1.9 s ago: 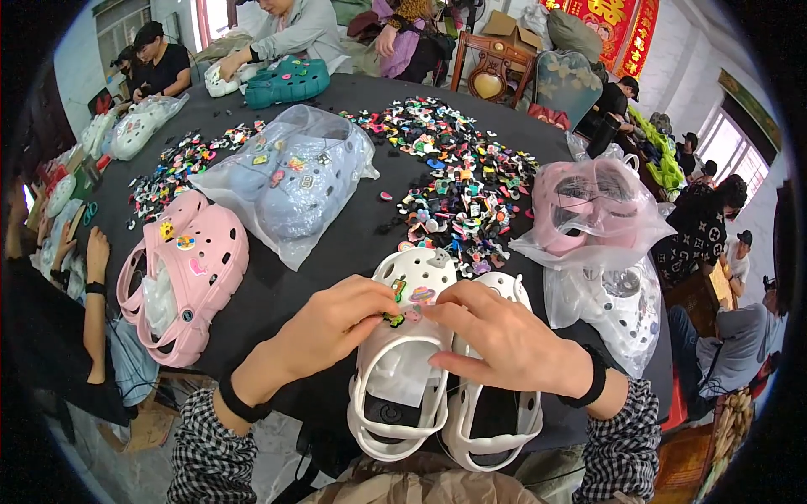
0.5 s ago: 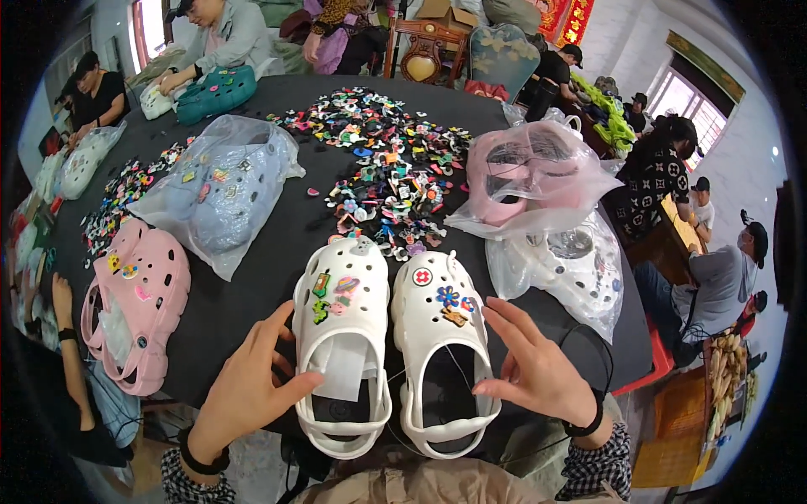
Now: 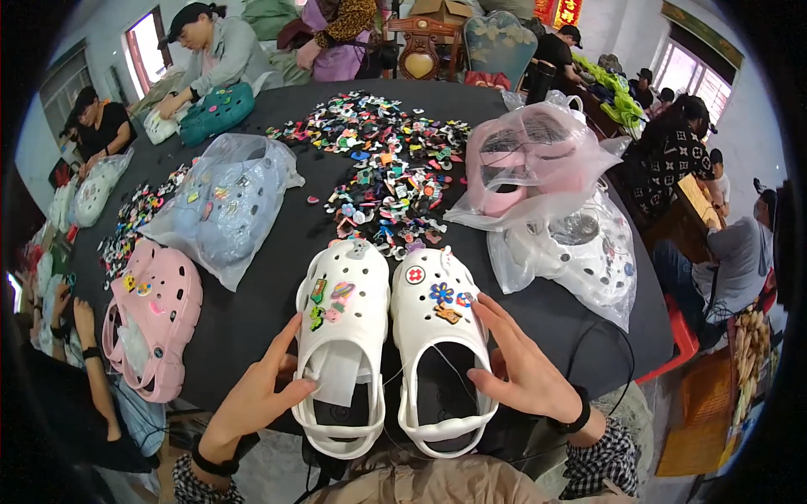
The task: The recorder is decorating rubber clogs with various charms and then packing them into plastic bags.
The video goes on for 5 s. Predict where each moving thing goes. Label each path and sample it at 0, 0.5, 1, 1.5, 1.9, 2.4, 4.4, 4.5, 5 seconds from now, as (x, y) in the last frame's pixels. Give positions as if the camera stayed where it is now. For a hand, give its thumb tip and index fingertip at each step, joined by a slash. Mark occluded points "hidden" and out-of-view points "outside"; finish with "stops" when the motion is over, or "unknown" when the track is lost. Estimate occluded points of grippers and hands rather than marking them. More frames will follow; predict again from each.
white clog with green and pink charms: (342, 343) (289, 343) (288, 346) (283, 339) (249, 347) (199, 339) (169, 324) stops
white clog with blue flower charm: (440, 345) (382, 346) (383, 347) (383, 347) (351, 355) (273, 368) (226, 329) (229, 321) (221, 316)
left hand: (314, 386)/(294, 318) (247, 378)/(239, 315) (289, 434)/(276, 396) (388, 444)/(352, 423) (346, 436)/(304, 436) (251, 427)/(218, 428) (253, 399)/(236, 374) (257, 394)/(240, 368) (260, 392)/(244, 366)
right hand: (471, 377)/(479, 303) (409, 402)/(408, 321) (451, 377)/(451, 306) (430, 376)/(441, 299) (406, 389)/(427, 306) (331, 421)/(346, 326) (257, 190)/(257, 184) (240, 174)/(246, 162) (233, 179)/(248, 165)

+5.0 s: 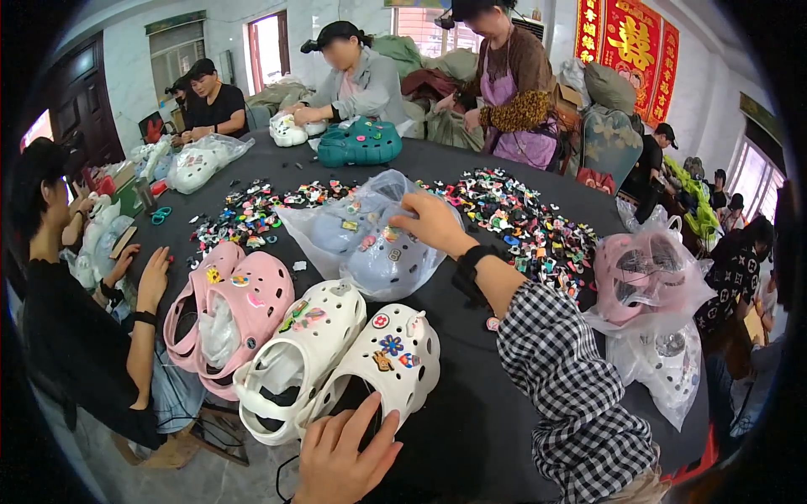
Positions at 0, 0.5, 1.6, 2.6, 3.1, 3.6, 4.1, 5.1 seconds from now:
blue clog with rainbow charm: (397, 252) (500, 255) (510, 458) (526, 399) (537, 400) stops
blue clog with green mushroom charm: (353, 217) (460, 201) (492, 386) (562, 326) (575, 335) stops
translucent plastic bag with barcode label: (368, 236) (462, 238) (506, 425) (550, 369) (566, 385) (554, 382) (563, 387) (536, 381)
left hand: (394, 444)/(393, 419) (397, 441)/(396, 412) (424, 502)/(384, 419) (431, 419)/(442, 379) outside (546, 499)/(545, 497) (543, 498)/(540, 500) outside
right hand: (390, 223)/(406, 215) (523, 176)/(537, 190) (617, 419)/(616, 400) (626, 396)/(616, 389) (623, 431)/(610, 416) (581, 492)/(567, 502) (584, 479)/(576, 482) (631, 347)/(622, 359)

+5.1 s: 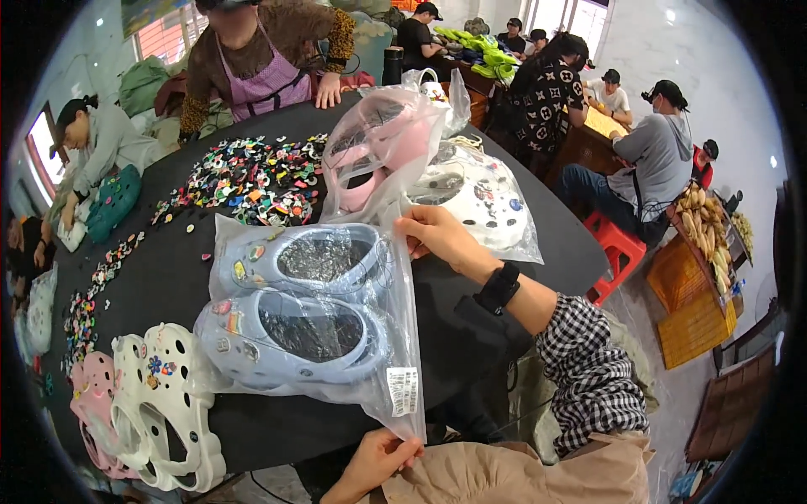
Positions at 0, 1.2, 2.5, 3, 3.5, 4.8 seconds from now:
blue clog with rainbow charm: (293, 338) (293, 338) (300, 329) (373, 417) (386, 408) (406, 322)
blue clog with green mushroom charm: (306, 261) (306, 261) (317, 259) (352, 296) (351, 307) (412, 253)
translucent plastic bag with barcode label: (315, 312) (311, 313) (314, 308) (342, 350) (331, 362) (170, 399)
left hand: (419, 442)/(422, 448) (420, 442)/(425, 450) (268, 438)/(270, 427) (210, 407)/(179, 360) (203, 391)/(210, 362) (62, 417)/(57, 394)
right hand: (396, 222)/(397, 237) (423, 310)/(416, 276) (403, 320)/(378, 310) (470, 323)/(458, 327) (483, 324)/(461, 335) (463, 319)/(487, 287)

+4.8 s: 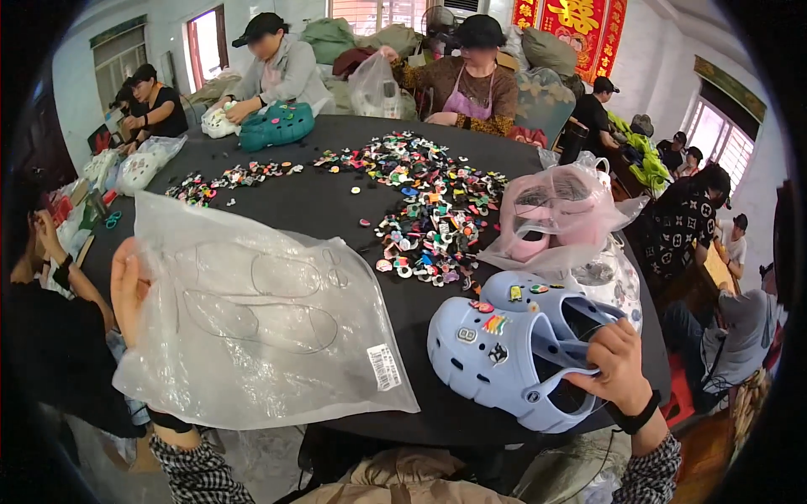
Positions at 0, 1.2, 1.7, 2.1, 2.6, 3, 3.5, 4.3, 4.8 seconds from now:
blue clog with rainbow charm: (511, 365) (440, 310) stops
blue clog with green mushroom charm: (555, 312) (505, 286) stops
translucent plastic bag with barcode label: (265, 315) (328, 161) (399, 369) (474, 371) (471, 337) (474, 339) (480, 352) (484, 386) (521, 372)
left hand: (131, 258)/(139, 238) (83, 243)/(138, 169) (242, 313)/(242, 264) (324, 392)/(331, 366) (295, 366)/(289, 340) (417, 437)/(420, 380) (406, 410)/(429, 407) (445, 472)/(454, 459) (492, 425)/(496, 407)
right hand: (561, 383)/(592, 367) (398, 54)/(414, 41) (549, 319)/(526, 294) (573, 383)/(554, 342) (580, 323)/(566, 313) (575, 292)/(573, 299) (574, 301)/(564, 292) (482, 428)/(452, 389) (549, 488)/(569, 406)

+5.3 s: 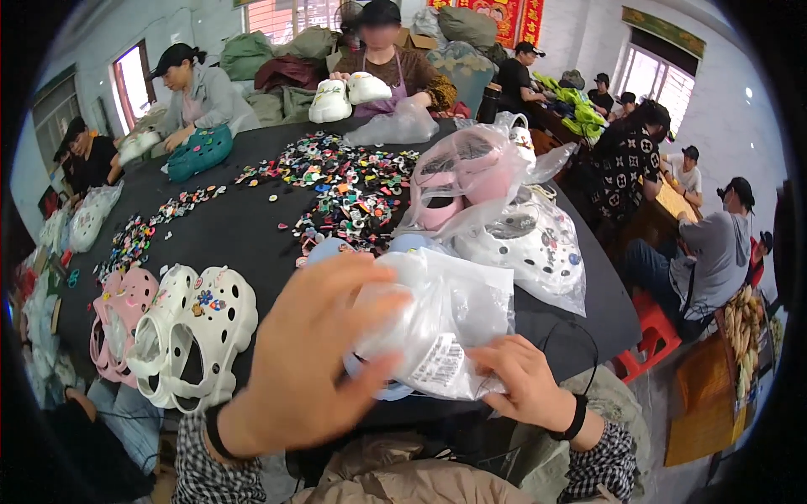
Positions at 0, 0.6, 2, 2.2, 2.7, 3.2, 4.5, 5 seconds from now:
blue clog with rainbow charm: (340, 277) (340, 277) (325, 311) (339, 310) (354, 306) (338, 315) (331, 313) (339, 302)
translucent plastic bag with barcode label: (441, 321) (422, 325) (426, 356) (442, 346) (478, 310) (446, 282) (413, 310) (387, 333)
left hand: (404, 347)/(406, 295) (388, 332)/(377, 314) (386, 398)/(389, 368) (405, 393)/(408, 362) (432, 370)/(425, 338) (436, 380)/(423, 352) (434, 382)/(418, 361) (416, 398)/(410, 379)
right hand: (483, 394)/(468, 356) (475, 356)/(462, 322) (398, 333)/(376, 320) (430, 331)/(402, 317) (450, 298)/(431, 281) (436, 287)/(415, 276) (412, 303)/(402, 300) (402, 338)/(375, 321)

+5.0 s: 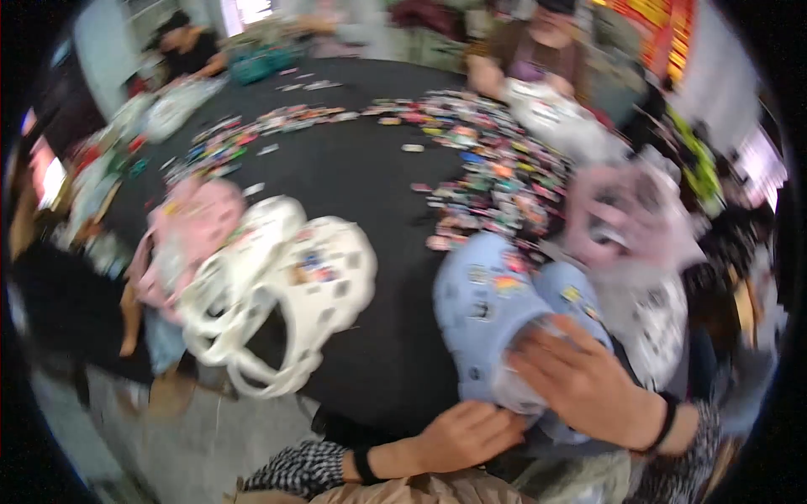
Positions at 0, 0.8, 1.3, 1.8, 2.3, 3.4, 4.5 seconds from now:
blue clog with rainbow charm: (492, 321) (499, 328) (477, 333) (440, 369) (395, 300) (444, 353) (449, 335)
blue clog with green mushroom charm: (574, 321) (574, 321) (573, 387) (537, 393) (567, 336) (522, 368) (522, 368)
translucent plastic bag with barcode label: (523, 372) (527, 360) (474, 357) (438, 408) (352, 327) (444, 390) (471, 406)
left hand: (512, 439)/(518, 422) (493, 441)/(505, 418) (440, 443)/(433, 420) (392, 461)/(395, 453) (356, 437)/(310, 396) (388, 460)/(390, 433) (479, 444)/(498, 412)
right hand: (541, 389)/(523, 360) (579, 459)/(604, 402) (531, 479)/(569, 447) (505, 486)/(536, 459) (560, 457)/(615, 424) (592, 427)/(597, 398) (521, 257)/(525, 241)

